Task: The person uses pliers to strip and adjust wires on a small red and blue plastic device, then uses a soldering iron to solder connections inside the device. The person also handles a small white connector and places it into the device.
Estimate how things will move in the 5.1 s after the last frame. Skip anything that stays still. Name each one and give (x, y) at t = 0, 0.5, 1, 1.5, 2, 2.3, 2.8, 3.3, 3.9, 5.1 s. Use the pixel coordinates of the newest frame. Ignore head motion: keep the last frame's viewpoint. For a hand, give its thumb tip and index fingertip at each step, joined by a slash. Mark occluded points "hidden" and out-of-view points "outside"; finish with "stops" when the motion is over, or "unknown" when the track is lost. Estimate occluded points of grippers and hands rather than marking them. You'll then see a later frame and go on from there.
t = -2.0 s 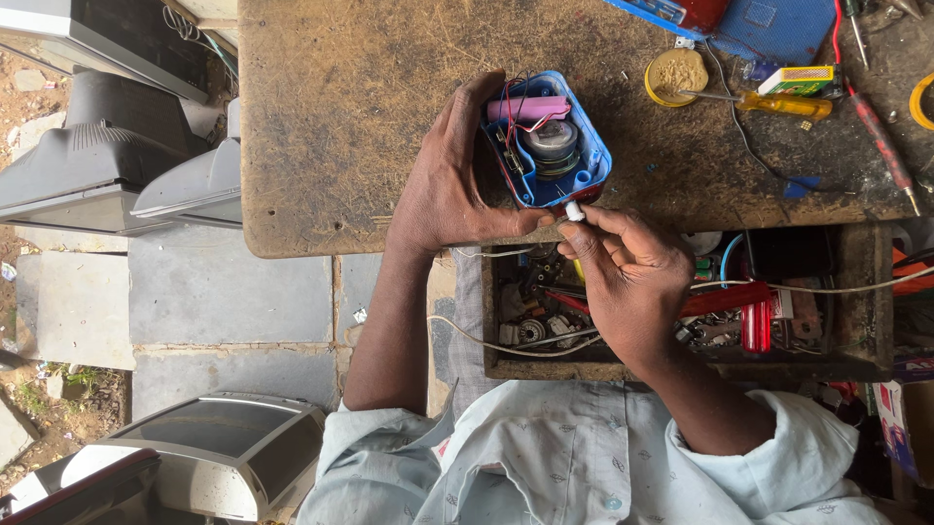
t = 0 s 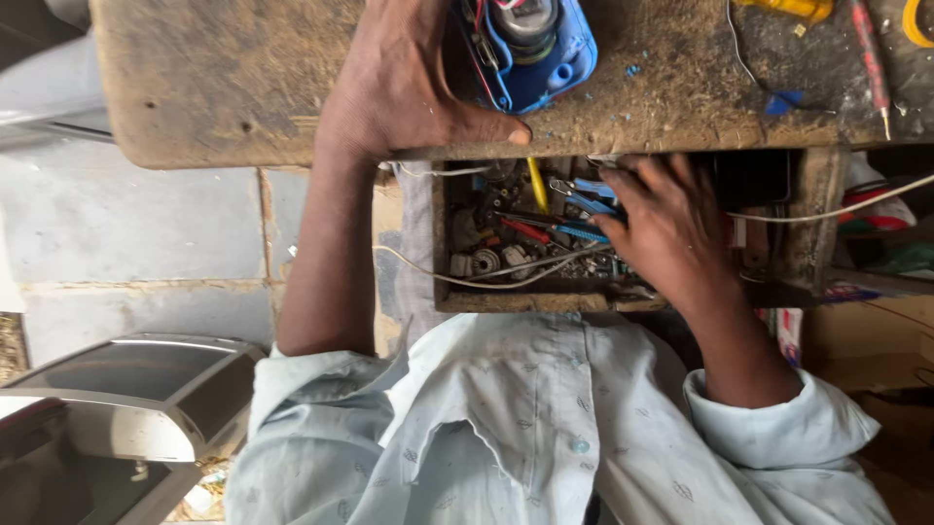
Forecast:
red and blue plastic device: (528, 44) (524, 23) (508, 13) (549, 7) (507, 21) (520, 19) stops
soldering iron with black handle: hidden hidden outside outside (922, 274) (684, 255) (649, 220) (635, 210) (600, 213) (580, 223)
left hand: (511, 143)/outside (532, 160)/outside (509, 142)/outside (541, 80)/outside outside outside outside outside outside outside
right hand: (597, 220)/(600, 176) (601, 213)/(598, 187) outside unknown

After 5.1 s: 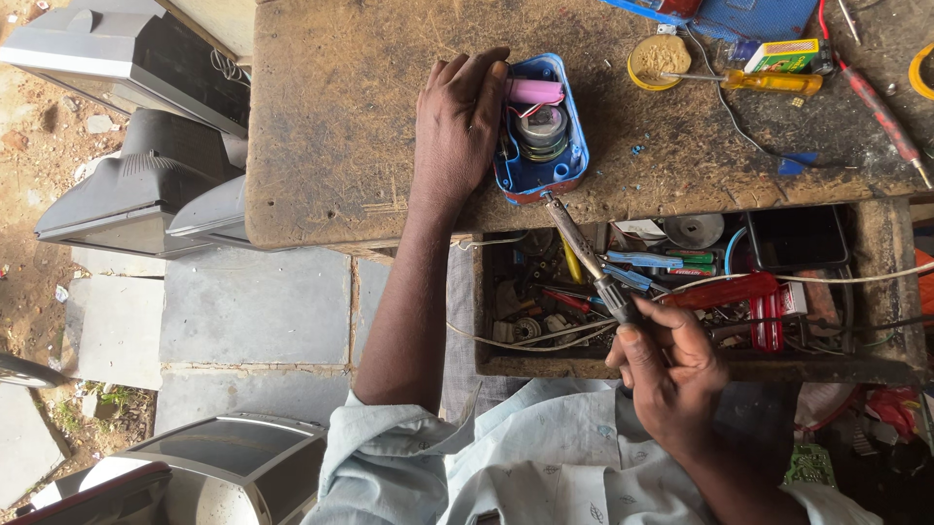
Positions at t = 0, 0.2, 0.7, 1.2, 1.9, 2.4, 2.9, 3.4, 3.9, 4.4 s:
soldering iron with black handle: (607, 289) (602, 295) (600, 293) (619, 285) (638, 268) (628, 272) (628, 272) (617, 278) (630, 273) (640, 269)
left hand: (498, 67)/(501, 49) (494, 67)/(499, 50) (495, 67)/(502, 53) (494, 67)/(501, 57) (537, 147)/(483, 21) (543, 207)/(490, 13) (543, 201)/(490, 15) (539, 199)/(487, 14) stops
right hand: (629, 332)/(631, 304) (613, 339)/(628, 306) (602, 329)/(629, 304) (624, 316)/(653, 297) (652, 301)/(666, 271) (644, 305)/(645, 282) (655, 302)/(644, 286) (628, 316)/(640, 286) (637, 302)/(660, 274) (660, 302)/(668, 268)

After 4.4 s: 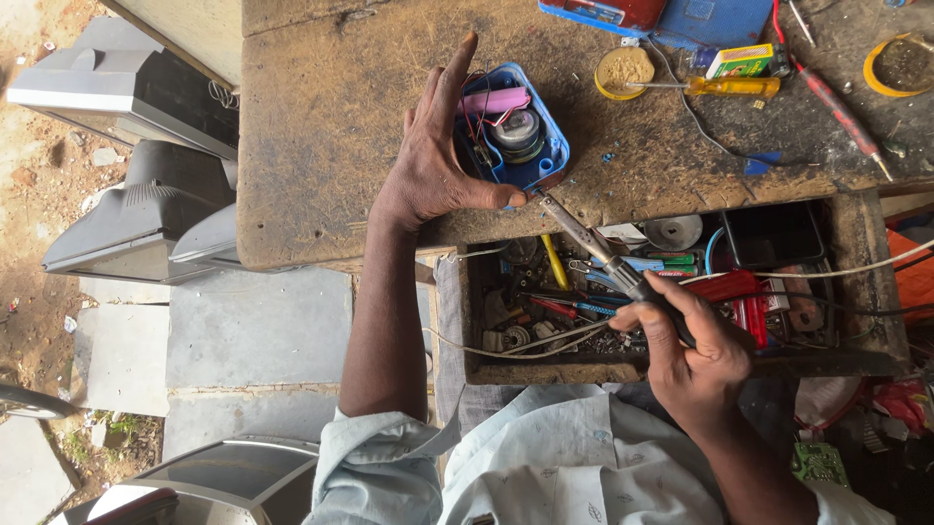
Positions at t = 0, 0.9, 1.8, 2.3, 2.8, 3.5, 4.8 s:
right hand: (644, 306)/(650, 273) (643, 304)/(652, 271) (632, 306)/(643, 275) (632, 308)/(644, 273) (635, 307)/(640, 274) (624, 302)/(642, 272) (634, 301)/(650, 271)

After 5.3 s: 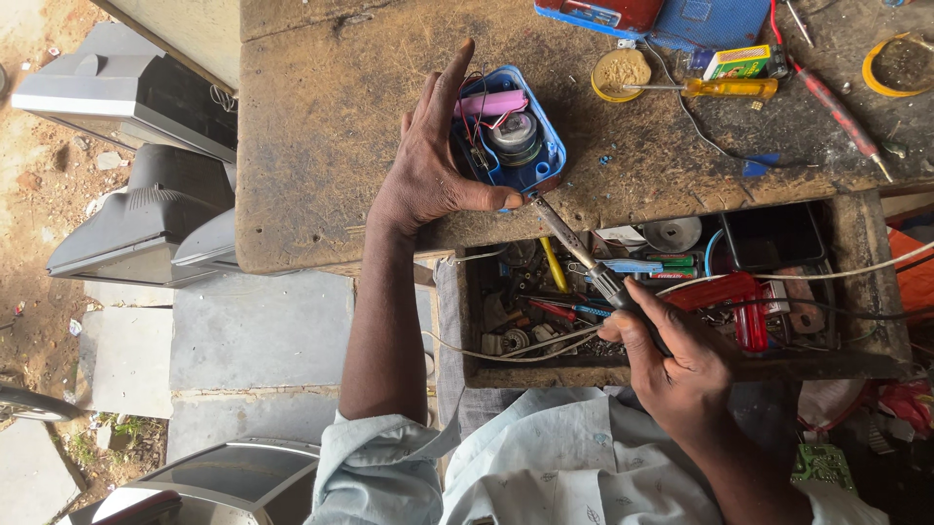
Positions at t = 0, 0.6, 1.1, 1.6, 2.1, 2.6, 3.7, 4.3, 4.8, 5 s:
soldering iron with black handle: (606, 280) (610, 279) (619, 282) (607, 279) (692, 297) (637, 286) (618, 273) (609, 275) (614, 277) (605, 278)
left hand: (515, 210)/(463, 46) (516, 210)/(465, 48) (516, 209)/(465, 49) (516, 228)/(465, 46) (499, 183)/(421, 25) (501, 176)/(417, 32) (518, 196)/(434, 33) (520, 201)/(436, 31) stops
right hand: (622, 316)/(631, 279) (628, 312)/(636, 277) (630, 306)/(649, 278) (618, 308)/(636, 277) (724, 334)/(720, 298) (658, 319)/(666, 285) (625, 297)/(645, 270) (630, 308)/(630, 275) (619, 305)/(639, 276) (618, 315)/(628, 281)

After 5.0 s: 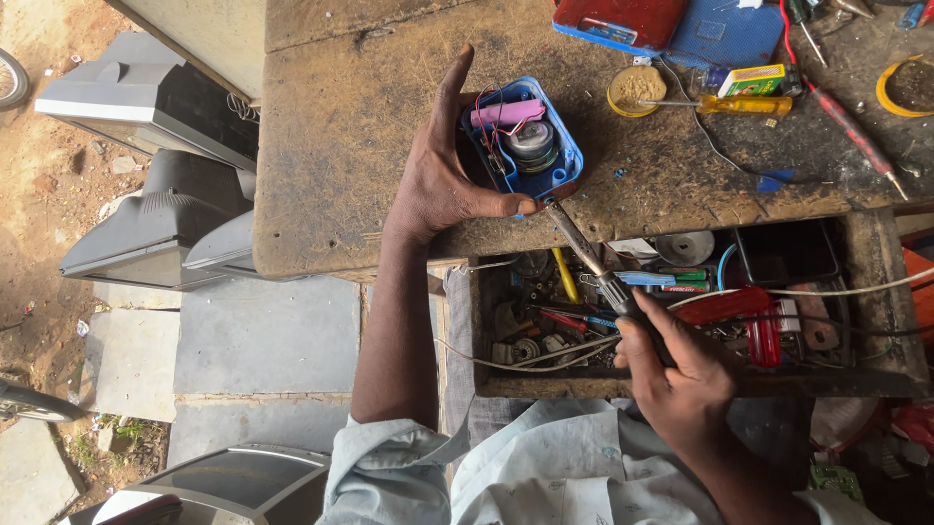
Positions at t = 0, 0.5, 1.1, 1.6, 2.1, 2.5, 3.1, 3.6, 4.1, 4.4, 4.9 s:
soldering iron with black handle: (614, 290) (627, 289) (629, 291) (624, 294) (621, 301) (634, 295) (621, 299) (622, 300) (622, 301) (625, 294) (640, 293)
left hand: (532, 213)/(461, 48) (534, 215)/(465, 51) (534, 218)/(472, 55) (534, 218)/(475, 57) stops
right hand: (627, 327)/(638, 293) (639, 320)/(652, 289) (645, 323)/(653, 292) (640, 332)/(652, 296) (638, 335)/(646, 301) (649, 327)/(660, 295) (641, 334)/(647, 300) (635, 331)/(650, 296) (638, 336)/(649, 301) (649, 331)/(652, 295) (673, 324)/(663, 293)

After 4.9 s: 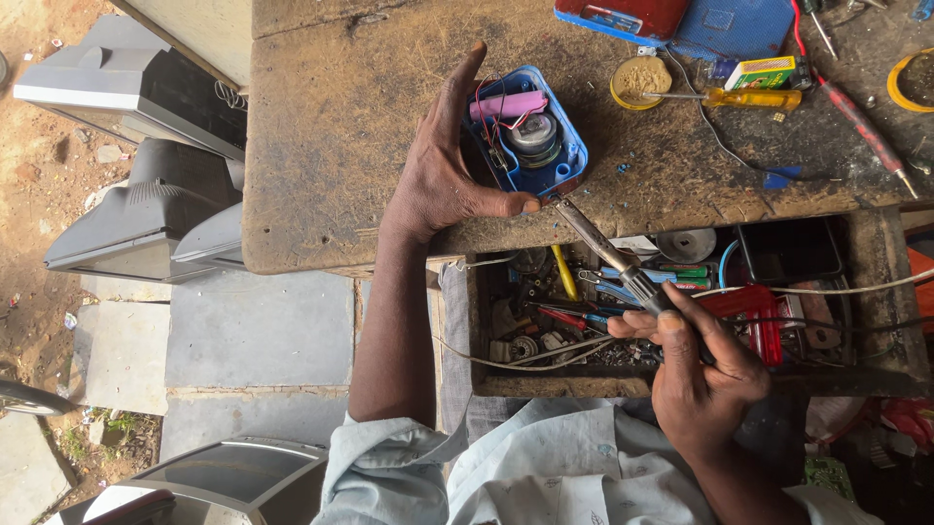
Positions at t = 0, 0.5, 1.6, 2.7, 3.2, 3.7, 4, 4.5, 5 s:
red and blue plastic device: (528, 134) (527, 132) (525, 136) (526, 131) (528, 134) (524, 129) (527, 121) (523, 143) (540, 163)
soldering iron with black handle: (641, 286) (626, 289) (621, 293) (634, 287) (640, 287) (628, 287) (732, 306) outside hidden
left hand: (534, 211)/(473, 45) (534, 209)/(472, 46) (532, 211)/(472, 48) (532, 211)/(472, 48) (533, 209)/(473, 49) (530, 205)/(471, 45) (529, 205)/(478, 46) (530, 210)/(481, 79) (538, 198)/(512, 148)
right hand: (673, 317)/(663, 286) (651, 325)/(648, 290) (644, 328)/(645, 290) (657, 322)/(660, 287) (664, 319)/(670, 287) (656, 323)/(651, 287) (786, 344)/(781, 304) outside unknown

